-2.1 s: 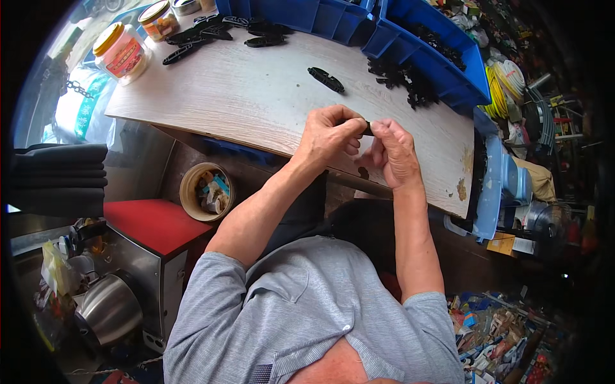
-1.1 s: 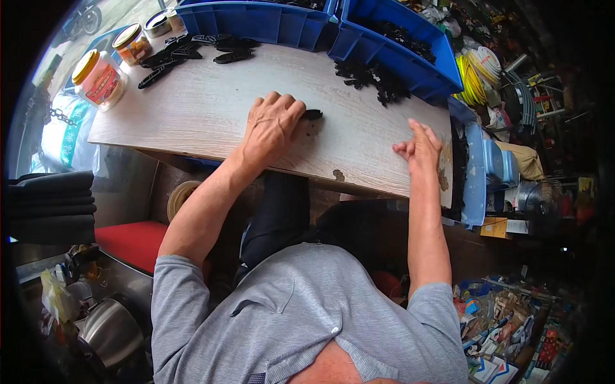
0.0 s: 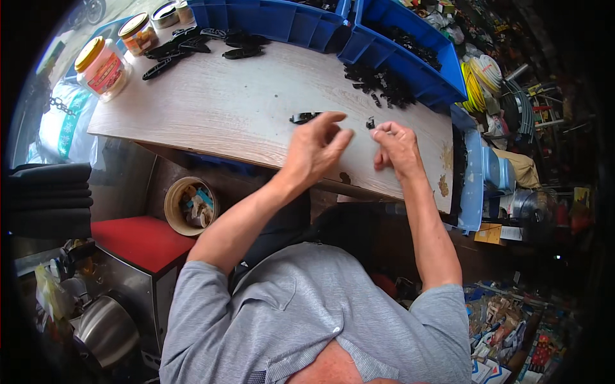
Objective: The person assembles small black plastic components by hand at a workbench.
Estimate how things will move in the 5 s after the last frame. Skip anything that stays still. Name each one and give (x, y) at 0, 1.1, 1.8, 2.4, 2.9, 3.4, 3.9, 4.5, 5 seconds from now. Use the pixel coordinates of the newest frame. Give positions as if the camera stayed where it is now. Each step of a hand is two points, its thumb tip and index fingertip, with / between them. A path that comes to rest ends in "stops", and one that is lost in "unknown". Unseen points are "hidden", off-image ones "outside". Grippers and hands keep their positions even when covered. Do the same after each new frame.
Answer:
black oblong plastic shell: (307, 118) (307, 118) (307, 118) (307, 118) (307, 118) (307, 105) (336, 130) (356, 142) (363, 141)
small black clip with spring: (371, 123) (369, 134) (369, 136) (365, 137) (372, 138) (374, 138) (372, 132) (369, 137) hidden
left hand: (351, 131)/(343, 117) (364, 139)/(368, 134) (367, 142)/(367, 137) (372, 145)/(365, 138) (364, 143)/(363, 124) (323, 126)/(317, 115) (333, 135)/(329, 123) (369, 144)/(365, 140) (361, 132)/(359, 137)

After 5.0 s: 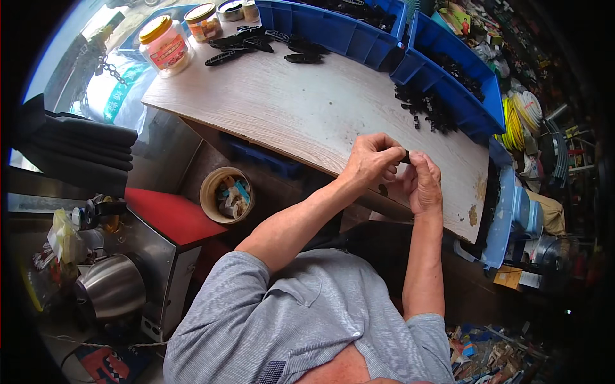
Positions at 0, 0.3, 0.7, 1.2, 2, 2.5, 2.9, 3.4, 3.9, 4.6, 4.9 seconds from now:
black oblong plastic shell: (405, 156) (409, 163) (484, 173) hidden hidden hidden hidden hidden hidden hidden hidden
black oblong plastic shell: (304, 59) (304, 59) (309, 56) (344, 97) (339, 98) (339, 98) (352, 113) (367, 134) (398, 159) (404, 163) (404, 162)
left hand: (403, 150)/(401, 154) (406, 158)/(405, 161) (302, 67)/(303, 52) (341, 102)/(343, 90) (406, 153)/(407, 154) (402, 149)/(401, 151) (352, 111)/(342, 104) (357, 144)/(359, 131) (404, 168)/(401, 160) (402, 152)/(400, 158) (401, 155)/(400, 159)
right hand: (415, 153)/(411, 158) (415, 158)/(415, 173) (491, 178)/(478, 184) (427, 162)/(431, 163) (421, 156)/(412, 161) (410, 159)/(410, 156) (415, 157)/(415, 159) (419, 158)/(416, 158) (415, 159)/(416, 155) stops

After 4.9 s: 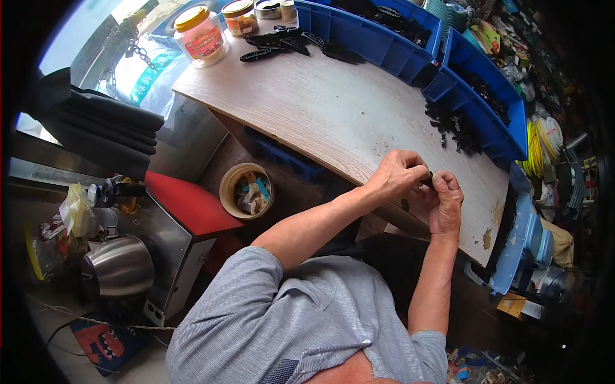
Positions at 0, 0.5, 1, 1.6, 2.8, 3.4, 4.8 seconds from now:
small black clip with spring: hidden hidden hidden hidden hidden (443, 142) (423, 161)
left hand: (425, 171)/(423, 175) (421, 172)/(421, 174) (336, 71)/(325, 52) (301, 75)/(302, 53) (371, 122)/(369, 114) (409, 159)/(404, 153) (384, 147)/(383, 136)
right hand: (436, 176)/(437, 174) (434, 172)/(428, 186) (442, 177)/(439, 192) (444, 176)/(441, 192) (458, 157)/(458, 164) (442, 147)/(446, 152) (432, 166)/(430, 165)

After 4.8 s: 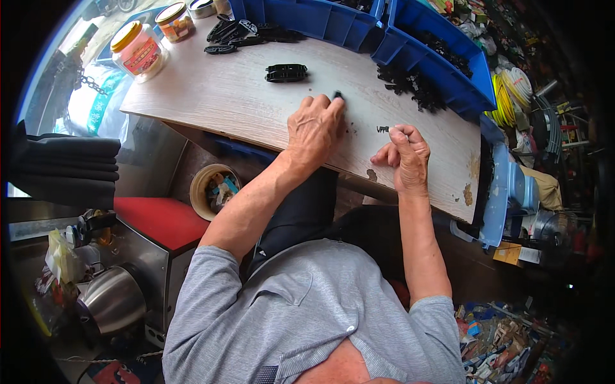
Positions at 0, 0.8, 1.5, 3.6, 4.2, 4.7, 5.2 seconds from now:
black oblong plastic shell: (337, 97) (376, 134) (380, 132) hidden hidden hidden hidden
black oblong plastic shell: (286, 77) (286, 77) (286, 77) (303, 79) (300, 77) (350, 123) (386, 138)
left hand: (339, 121)/(336, 110) (382, 140)/(382, 134) (374, 128)/(375, 131) (304, 94)/(304, 76) (293, 84)/(287, 78) (350, 130)/(349, 118) (392, 145)/(391, 139)
right hand: (393, 131)/(391, 130) (396, 133)/(395, 132) (388, 127)/(385, 136) (405, 138)/(404, 138) (409, 137)/(406, 138) (408, 133)/(404, 132) (402, 138)/(402, 133)

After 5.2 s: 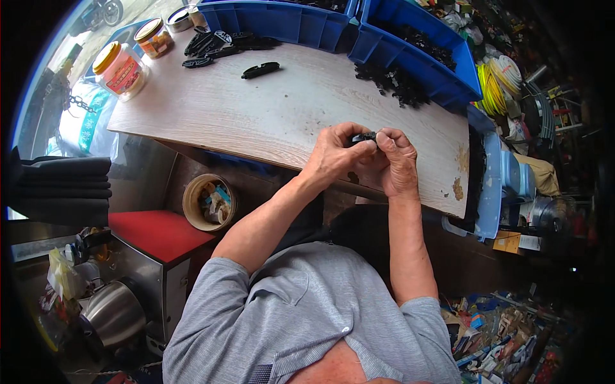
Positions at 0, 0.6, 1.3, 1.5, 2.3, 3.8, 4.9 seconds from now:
black oblong plastic shell: (363, 138) (372, 146) (483, 158) hidden hidden hidden hidden
black oblong plastic shell: (260, 70) (260, 70) (260, 70) (260, 70) (264, 68) (369, 142) hidden
black oblong plastic shell: (198, 62) (198, 62) (198, 62) (198, 62) (198, 62) (198, 62) (224, 65)
small black clip with spring: hidden hidden (367, 79) (369, 93) (369, 138) hidden hidden
left hand: (372, 144)/(372, 138) (365, 135)/(365, 141) (356, 88)/(360, 82) (356, 101)/(360, 97) (286, 74)/(276, 66) (367, 132)/(363, 137) (215, 75)/(216, 57)
right hand: (383, 136)/(383, 131) (376, 137)/(376, 150) (476, 153)/(466, 158) (443, 140)/(436, 144) (379, 135)/(377, 137) (378, 133)/(380, 130) (460, 139)/(454, 145)

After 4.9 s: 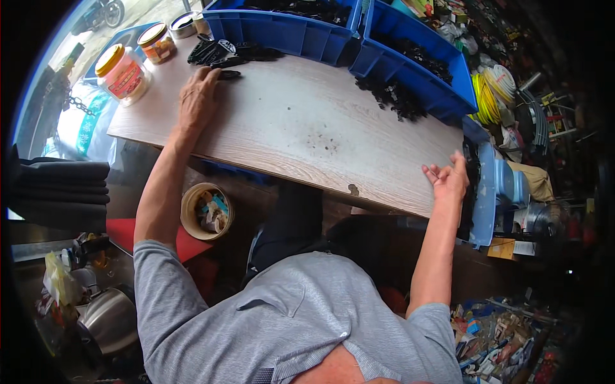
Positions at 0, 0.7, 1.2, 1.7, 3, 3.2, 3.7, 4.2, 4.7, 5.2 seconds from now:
black oblong plastic shell: (226, 75) (301, 98) (296, 99) (296, 99) (356, 144) (355, 142) (363, 147) (419, 135) hidden hidden
black oblong plastic shell: hidden (225, 63) (225, 63) (225, 63) (225, 63) (225, 63) (225, 63) (251, 73) (281, 87) (303, 99)
small black clip with spring: hidden (382, 105) (382, 109) (363, 135) (367, 142) (366, 141) hidden hidden hidden hidden
left hand: (217, 85)/(218, 67) (295, 105)/(295, 89) (348, 123)/(343, 119) (358, 126)/(358, 131) (365, 152)/(365, 142) (363, 146)/(362, 142) (357, 139)/(357, 142) (238, 66)/(234, 55) (274, 100)/(279, 92) (299, 111)/(304, 104)
right hand: (456, 150)/(449, 155) (386, 107)/(389, 111) (384, 117)/(386, 119) (365, 140)/(368, 135) (374, 144)/(375, 138) (372, 142)/(374, 136) (369, 140)/(369, 154) (434, 141)/(424, 157) (418, 129)/(418, 134) (398, 117)/(400, 121)

